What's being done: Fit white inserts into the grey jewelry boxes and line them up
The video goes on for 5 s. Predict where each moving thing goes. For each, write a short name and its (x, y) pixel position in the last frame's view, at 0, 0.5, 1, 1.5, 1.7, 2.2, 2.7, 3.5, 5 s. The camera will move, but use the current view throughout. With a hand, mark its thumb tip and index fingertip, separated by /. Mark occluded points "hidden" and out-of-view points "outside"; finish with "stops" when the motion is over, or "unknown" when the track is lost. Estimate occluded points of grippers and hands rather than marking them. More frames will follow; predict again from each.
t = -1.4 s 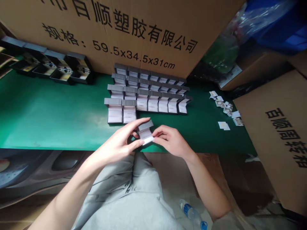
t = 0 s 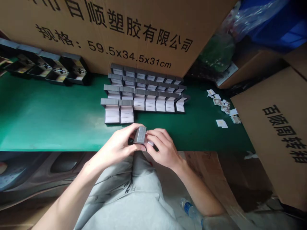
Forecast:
grey jewelry box with white lining: (141, 136) (140, 136) (143, 137) (144, 136) (148, 137) stops
left hand: (145, 145)/(144, 132) (146, 145)/(143, 133) (145, 145)/(143, 133) (144, 141)/(144, 123) (142, 140)/(144, 120) (141, 147)/(145, 147) (143, 150)/(146, 148) (145, 148)/(152, 143) (144, 147)/(153, 140)
right hand: (147, 143)/(142, 139) (147, 142)/(143, 140) (153, 142)/(151, 134) (149, 145)/(148, 138) (153, 146)/(151, 141) (154, 147)/(150, 147) (154, 147)/(149, 147) (155, 138)/(155, 123) (154, 138)/(149, 125)

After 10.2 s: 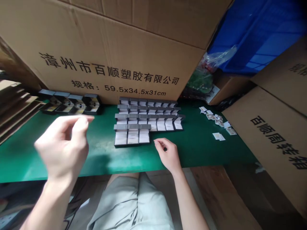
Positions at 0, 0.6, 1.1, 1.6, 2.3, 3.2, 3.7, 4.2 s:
grey jewelry box: (76, 105) (77, 112) (79, 150) (118, 150) (167, 151) (160, 147) (160, 148) (161, 150)
white insert card: hidden hidden hidden hidden (203, 112) (183, 137) (179, 148) (164, 149)
right hand: (157, 142)/(153, 144) (157, 140)/(154, 144) (160, 141)/(157, 143) (214, 140)/(218, 135) (198, 114)/(197, 114) (187, 139)/(183, 137) (183, 150)/(183, 147) (165, 152)/(163, 151)

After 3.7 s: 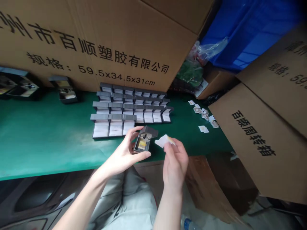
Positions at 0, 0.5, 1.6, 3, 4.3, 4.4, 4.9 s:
grey jewelry box: (144, 141) (145, 143) (143, 141) (148, 147) stops
white insert card: (164, 141) (148, 143) (142, 142) (144, 144) (146, 144) stops
left hand: (149, 152)/(143, 128) (149, 154)/(145, 126) (142, 144)/(145, 131) (139, 147)/(148, 137) (142, 149)/(149, 134) (142, 147)/(148, 134) (141, 145)/(148, 136)
right hand: (168, 142)/(168, 140) (149, 146)/(147, 144) (145, 146)/(141, 142) (148, 143)/(148, 139) (149, 143)/(149, 138) (149, 143)/(149, 138) (146, 143)/(149, 136)

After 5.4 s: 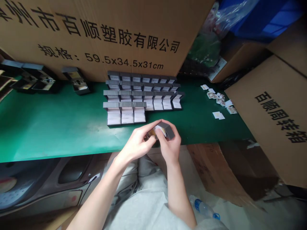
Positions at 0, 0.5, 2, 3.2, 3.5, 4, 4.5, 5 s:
grey jewelry box: (162, 132) (155, 125) (157, 127) (156, 128) (156, 127) (156, 126) (155, 127) (153, 127)
white insert card: (159, 130) (155, 122) (156, 126) (155, 126) (155, 126) (152, 125) (151, 125) (150, 127)
left hand: (154, 136)/(160, 121) (154, 127)/(153, 118) (153, 130)/(154, 119) (154, 128)/(152, 122) (154, 129)/(152, 121) (151, 127)/(153, 117) (150, 128)/(151, 120) (151, 129)/(152, 123)
right hand: (158, 129)/(161, 123) (162, 128)/(168, 126) (161, 128)/(159, 127) (155, 134)/(151, 127) (156, 132)/(152, 125) (153, 132)/(150, 125) (152, 132)/(149, 125) (151, 133)/(147, 129)

